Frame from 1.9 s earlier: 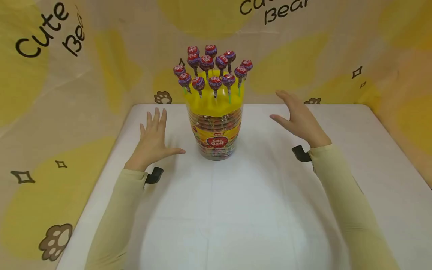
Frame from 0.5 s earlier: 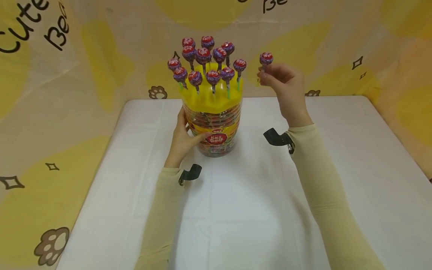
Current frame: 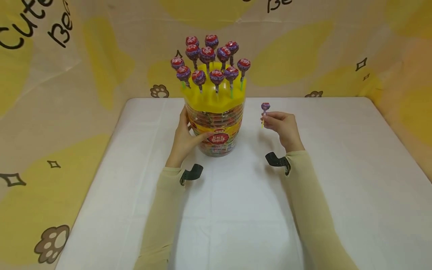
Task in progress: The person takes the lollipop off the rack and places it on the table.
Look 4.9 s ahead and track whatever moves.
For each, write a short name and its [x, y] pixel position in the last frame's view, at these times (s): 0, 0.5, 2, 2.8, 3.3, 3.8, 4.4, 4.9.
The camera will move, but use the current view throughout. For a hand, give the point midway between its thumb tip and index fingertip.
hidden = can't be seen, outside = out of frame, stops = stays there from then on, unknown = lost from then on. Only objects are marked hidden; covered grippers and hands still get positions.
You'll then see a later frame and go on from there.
purple lollipop with yellow stick: [265, 110] [257, 131] stops
right hand: [260, 116] [256, 135] [256, 136] [257, 135] [257, 136] [257, 136] [253, 93] [244, 82]

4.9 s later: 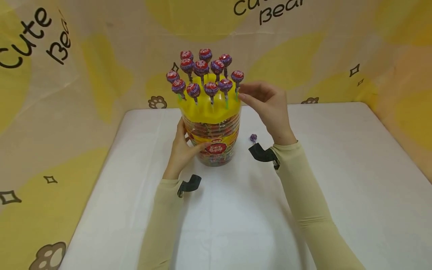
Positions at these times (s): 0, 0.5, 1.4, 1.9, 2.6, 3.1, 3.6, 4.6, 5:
purple lollipop with green stick: [237, 80] [237, 81] [249, 84] [256, 96] [268, 118] [263, 137] [262, 140] [262, 140] [259, 141]
right hand: [239, 91] [235, 90] [244, 93] [252, 104] [265, 125] [263, 142] stops

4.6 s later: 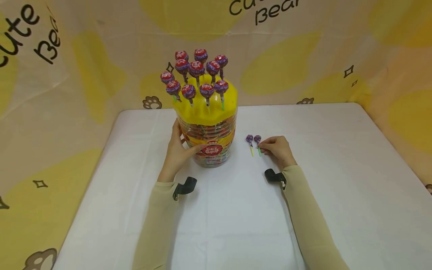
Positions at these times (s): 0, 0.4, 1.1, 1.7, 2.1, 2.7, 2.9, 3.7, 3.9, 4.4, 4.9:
purple lollipop with green stick: [221, 91] [221, 91] [221, 91] [221, 91] [221, 91] [222, 89] [222, 90] [227, 81] [235, 78] [258, 95] [263, 113]
right hand: [258, 145] [259, 144] [255, 129] [240, 108] [230, 103] [220, 103] [220, 103] [222, 93] [226, 91] [246, 106] [255, 122]

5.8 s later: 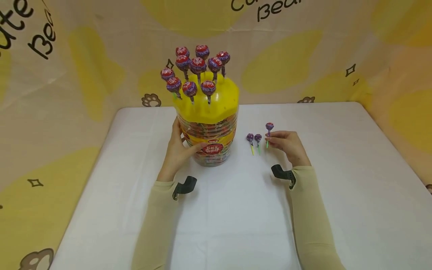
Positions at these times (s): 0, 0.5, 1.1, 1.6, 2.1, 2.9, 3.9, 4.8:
purple lollipop with green stick: [269, 130] [267, 137] [266, 139] stops
right hand: [266, 138] [265, 144] [265, 144] [265, 145] [264, 145] [268, 139] [255, 105] [222, 75]

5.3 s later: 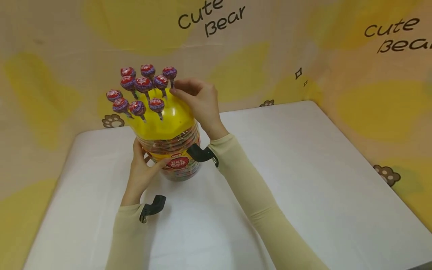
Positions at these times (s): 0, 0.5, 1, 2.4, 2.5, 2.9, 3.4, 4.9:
purple lollipop with yellow stick: [170, 76] [174, 70] [189, 79] [239, 126] [240, 129] [241, 140] [239, 143] [236, 144]
right hand: [171, 87] [171, 82] [184, 90] [236, 132] [237, 135] [239, 145] stops

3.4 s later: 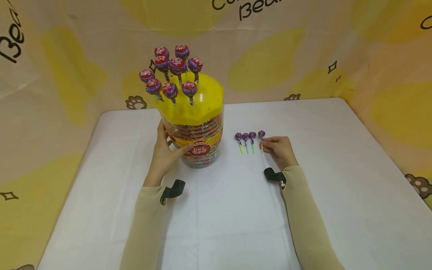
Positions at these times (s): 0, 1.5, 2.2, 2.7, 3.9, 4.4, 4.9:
purple lollipop with yellow stick: [195, 68] [195, 68] [195, 68] [195, 68] [196, 67] [200, 60] [227, 74]
right hand: [260, 142] [262, 142] [245, 116] [217, 88] [195, 78] [196, 73] [219, 85]

